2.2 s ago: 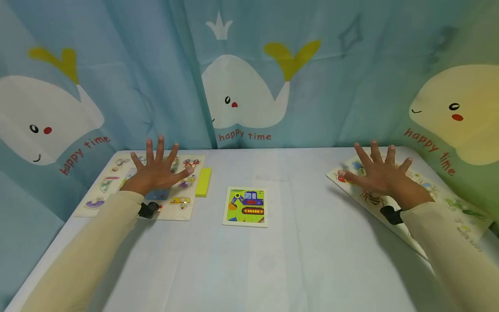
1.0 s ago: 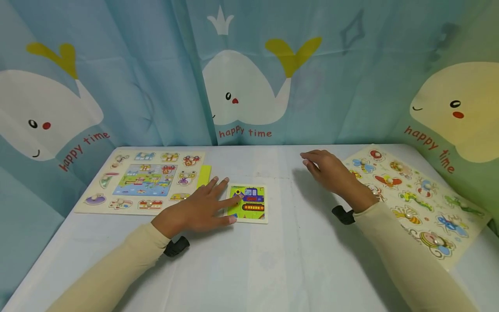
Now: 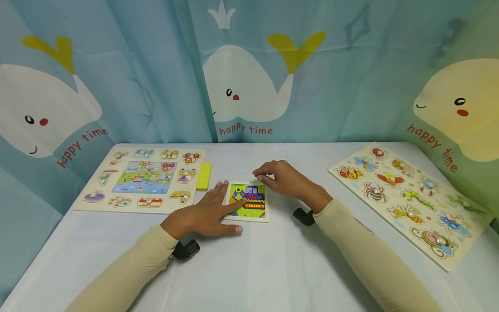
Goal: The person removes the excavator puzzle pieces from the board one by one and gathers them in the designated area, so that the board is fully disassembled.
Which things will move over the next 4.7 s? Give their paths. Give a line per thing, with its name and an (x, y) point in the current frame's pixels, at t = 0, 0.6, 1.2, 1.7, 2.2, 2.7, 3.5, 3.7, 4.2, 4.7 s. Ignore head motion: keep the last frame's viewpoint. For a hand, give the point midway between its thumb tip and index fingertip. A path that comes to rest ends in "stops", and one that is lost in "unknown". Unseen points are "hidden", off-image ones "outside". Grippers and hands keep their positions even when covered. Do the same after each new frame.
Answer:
green jigsaw corner piece with excavator arm: (237, 189) (237, 189) (237, 189) (237, 189) (237, 189) (238, 190) (239, 189) (239, 189) (250, 185) (268, 184)
right hand: (265, 177) (254, 184) (247, 188) (247, 188) (248, 191) (246, 186) (248, 187) (248, 186) (259, 180) (278, 177)

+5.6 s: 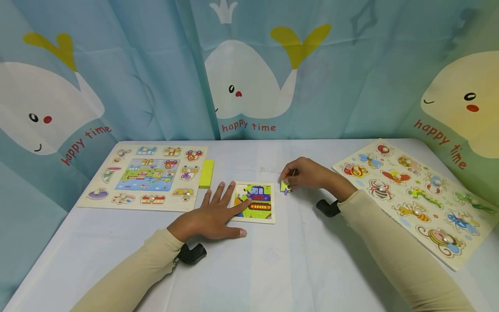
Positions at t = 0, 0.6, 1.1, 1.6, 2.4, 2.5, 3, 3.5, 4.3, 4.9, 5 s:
right hand: (293, 182) (293, 182) (291, 177) (279, 176) (262, 186) (261, 187) (258, 188) (258, 188) (260, 186) stops

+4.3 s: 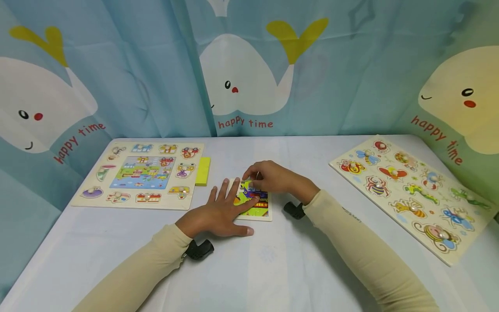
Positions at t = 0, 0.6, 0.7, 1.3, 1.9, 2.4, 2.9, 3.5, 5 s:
jigsaw edge piece with blue cab window: (249, 185) (251, 186) (251, 186) (254, 183) (265, 181) (279, 178) (293, 180) (300, 182) (300, 184)
right hand: (257, 183) (258, 184) (259, 184) (262, 180) (275, 176) (289, 174) (302, 176) (308, 179) (298, 170)

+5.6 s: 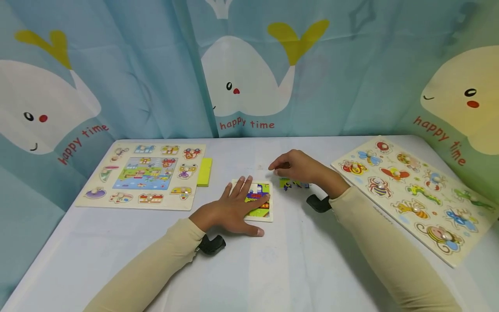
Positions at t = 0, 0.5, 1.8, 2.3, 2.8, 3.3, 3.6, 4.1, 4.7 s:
green jigsaw corner piece with purple cab rear: (264, 187) (264, 187) (263, 187) (262, 187) (263, 185) (259, 186) (262, 182) (272, 181) (289, 179)
right hand: (282, 172) (273, 183) (269, 189) (269, 188) (270, 183) (265, 185) (269, 180) (279, 177) (296, 174)

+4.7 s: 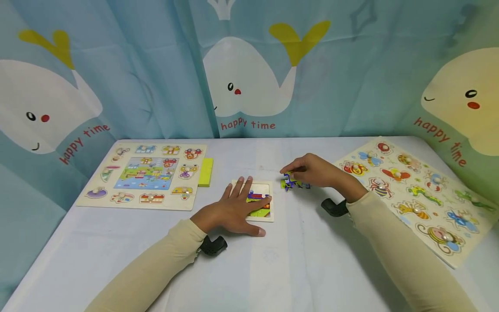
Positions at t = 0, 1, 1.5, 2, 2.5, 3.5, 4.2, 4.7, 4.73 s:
green jigsaw corner piece with purple cab rear: (290, 179) (311, 182) (321, 185) stops
right hand: (297, 175) (319, 178) (329, 180) (328, 180) (322, 173) (278, 173) (260, 185) (252, 191) (252, 191)

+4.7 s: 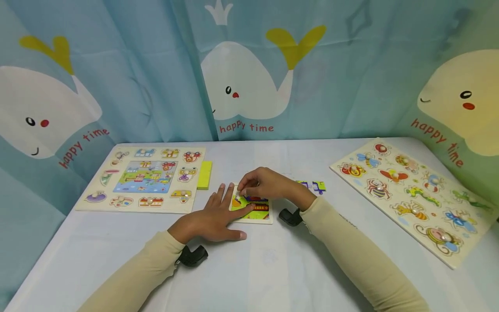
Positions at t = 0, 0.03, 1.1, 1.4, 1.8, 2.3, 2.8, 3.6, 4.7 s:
green jigsaw piece with orange bucket: (239, 201) (239, 201) (238, 200) (238, 200) (240, 200) (243, 196) (253, 194) (274, 193) (286, 202)
right hand: (251, 193) (250, 193) (247, 193) (246, 196) (247, 194) (252, 190) (262, 187) (282, 187) (296, 197)

